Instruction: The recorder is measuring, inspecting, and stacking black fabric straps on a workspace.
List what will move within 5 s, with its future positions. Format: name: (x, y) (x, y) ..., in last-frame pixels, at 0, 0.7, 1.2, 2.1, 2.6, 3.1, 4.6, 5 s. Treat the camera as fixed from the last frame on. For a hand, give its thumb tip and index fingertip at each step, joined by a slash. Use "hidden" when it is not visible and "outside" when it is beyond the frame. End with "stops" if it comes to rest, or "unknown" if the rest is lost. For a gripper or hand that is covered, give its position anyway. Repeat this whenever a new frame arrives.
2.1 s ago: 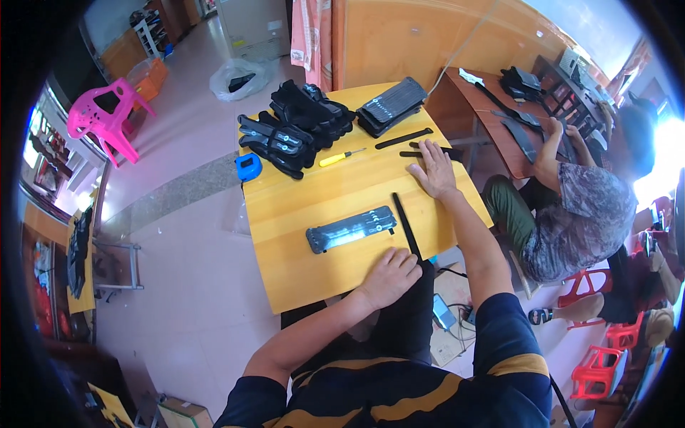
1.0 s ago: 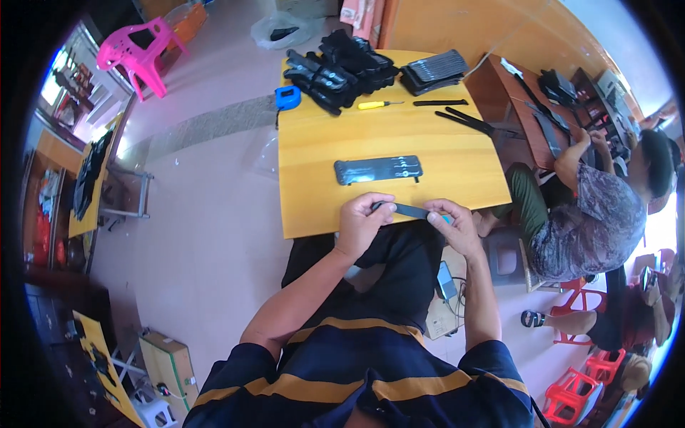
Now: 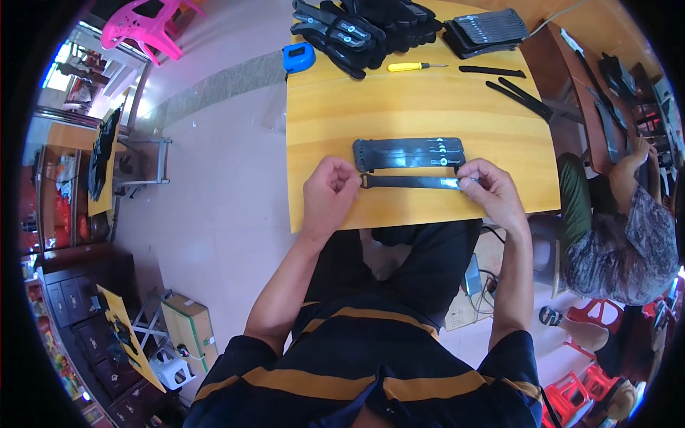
black fabric strap with buckle: (413, 182) (409, 165) stops
left hand: (357, 178)/(351, 173) (352, 174)/(343, 157) (354, 174)/(344, 157) (354, 173)/(346, 159) (354, 173)/(347, 158) (355, 172)/(347, 160) (354, 169)/(346, 157) (355, 166)/(346, 153)
right hand: (460, 183)/(460, 177) (462, 165)/(462, 165) (461, 164)/(462, 165) (460, 165)/(461, 166) (460, 165)/(461, 166) (459, 162)/(459, 164) (459, 160)/(461, 160) (466, 166)/(475, 166)

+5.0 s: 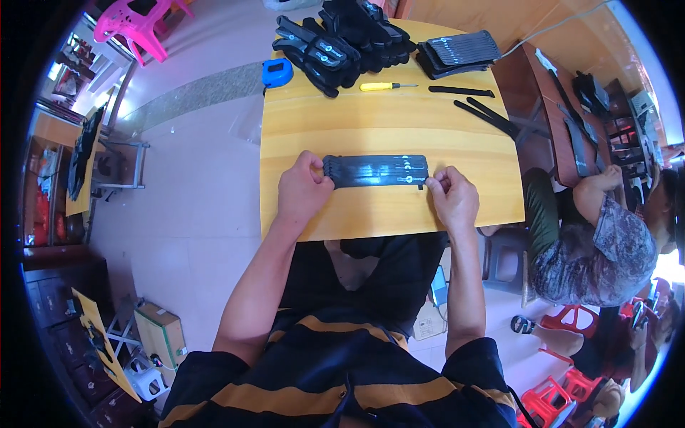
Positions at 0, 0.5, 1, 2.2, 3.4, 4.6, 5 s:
black fabric strap with buckle: (485, 117) (485, 117) (485, 117) (485, 117) (485, 117) (481, 128) (446, 154)
left hand: (324, 181)/(317, 168) (319, 188)/(318, 168) (347, 224)/(337, 177) (346, 219)/(340, 170) (389, 302)/(387, 299) (465, 122)/(464, 121) (416, 147)/(410, 143)
right hand: (431, 181)/(440, 182) (337, 228)/(353, 179) (368, 220)/(406, 175) (340, 208)/(358, 166) (483, 128)/(493, 116) (480, 130)/(492, 118) (486, 132)/(494, 115)

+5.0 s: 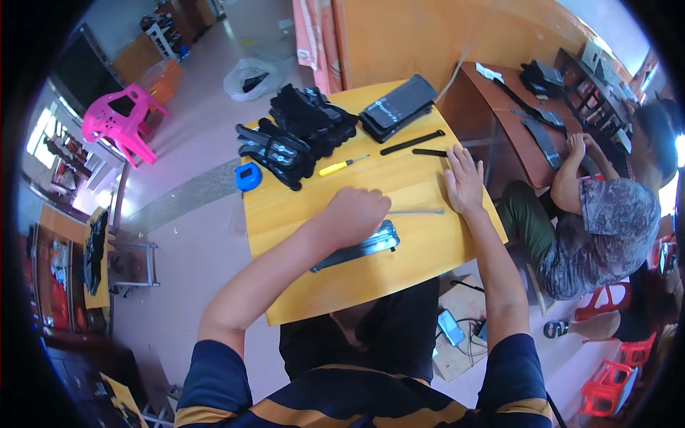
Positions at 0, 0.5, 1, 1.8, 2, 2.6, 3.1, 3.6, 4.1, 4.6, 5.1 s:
black fabric strap with buckle: (407, 212) (360, 305) (354, 307) (357, 276) (355, 266) (355, 258) stops
left hand: (379, 215)/(373, 212) (348, 304)/(350, 294) (328, 332)/(317, 308) (313, 284)/(308, 278) (312, 277)/(302, 273) (314, 275)/(303, 265) (316, 276)/(307, 266) (317, 277)/(307, 265) (316, 274)/(307, 263) (318, 274)/(314, 272) (319, 267)/(314, 271)
right hand: (448, 171)/(451, 152) (359, 308)/(354, 290) (367, 292)/(368, 281) (390, 259)/(391, 260) (391, 249)/(392, 246) (395, 244)/(394, 238) stops

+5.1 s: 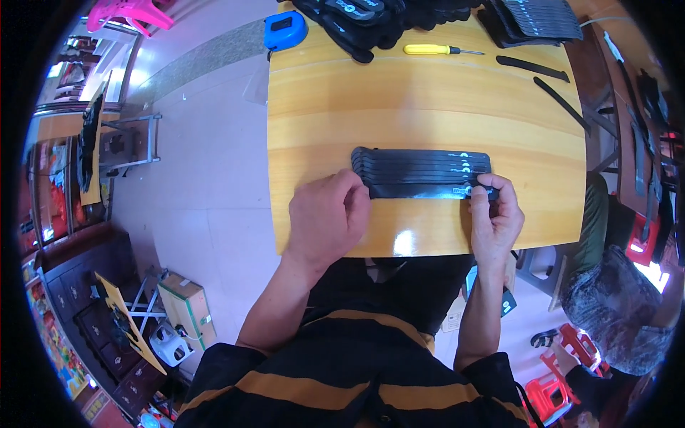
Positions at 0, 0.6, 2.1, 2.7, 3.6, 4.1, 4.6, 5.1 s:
black fabric strap with buckle: (428, 192) (430, 195) (428, 210) (406, 207) (434, 206) (432, 215) stops
left hand: (366, 189)/(357, 192) (371, 191)/(354, 194) (370, 184)/(351, 184) (374, 184)/(356, 184) (373, 183)/(355, 184) (369, 181)/(353, 180) (313, 214)/(303, 190) (387, 189)/(372, 131)
right hand: (477, 187)/(480, 179) (477, 188)/(485, 179) (446, 194)/(452, 184) (425, 192)/(432, 187) (370, 242)/(395, 174) (443, 219)/(492, 170) (340, 220)/(366, 157) (336, 212)/(355, 154)

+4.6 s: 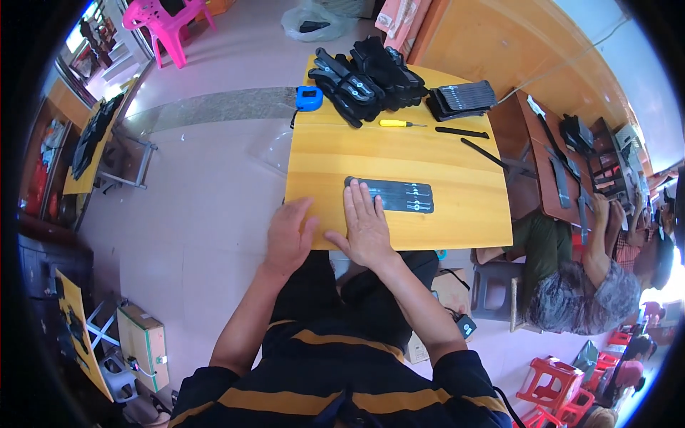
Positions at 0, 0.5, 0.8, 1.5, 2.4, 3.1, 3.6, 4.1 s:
black fabric strap with buckle: (484, 152) (484, 152) (484, 152) (482, 154) (484, 161) (452, 179) stops
black fabric strap with buckle: (462, 132) (462, 132) (462, 132) (462, 132) (455, 131) (459, 145) (458, 143) (455, 148)
left hand: (313, 220)/(309, 201) (365, 206)/(357, 169) (362, 223)/(358, 181) (359, 236)/(356, 193) (359, 233)/(356, 194) (405, 223)/(414, 186) (438, 196)/(438, 188) (444, 209)/(442, 205)
right hand: (327, 234)/(351, 187) (324, 230)/(343, 186) (358, 232)/(387, 197) (498, 166)/(510, 159) (504, 179)/(508, 178) (452, 190)/(450, 194) (458, 172)/(448, 191) (451, 137)/(459, 143)

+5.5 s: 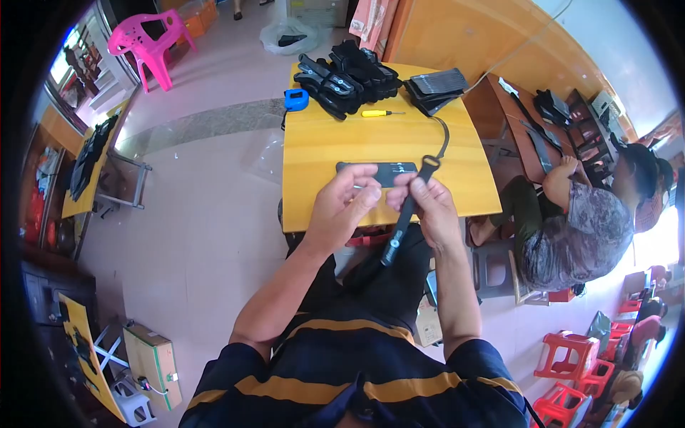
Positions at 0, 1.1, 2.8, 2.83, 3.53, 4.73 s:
black fabric strap with buckle: (407, 212) (370, 222) (381, 194) stops
left hand: (378, 196)/(378, 177) (349, 224)/(348, 220) (337, 194)/(331, 198) stops
right hand: (411, 185)/(396, 187) (371, 226)/(372, 236) (421, 186)/(422, 199) stops

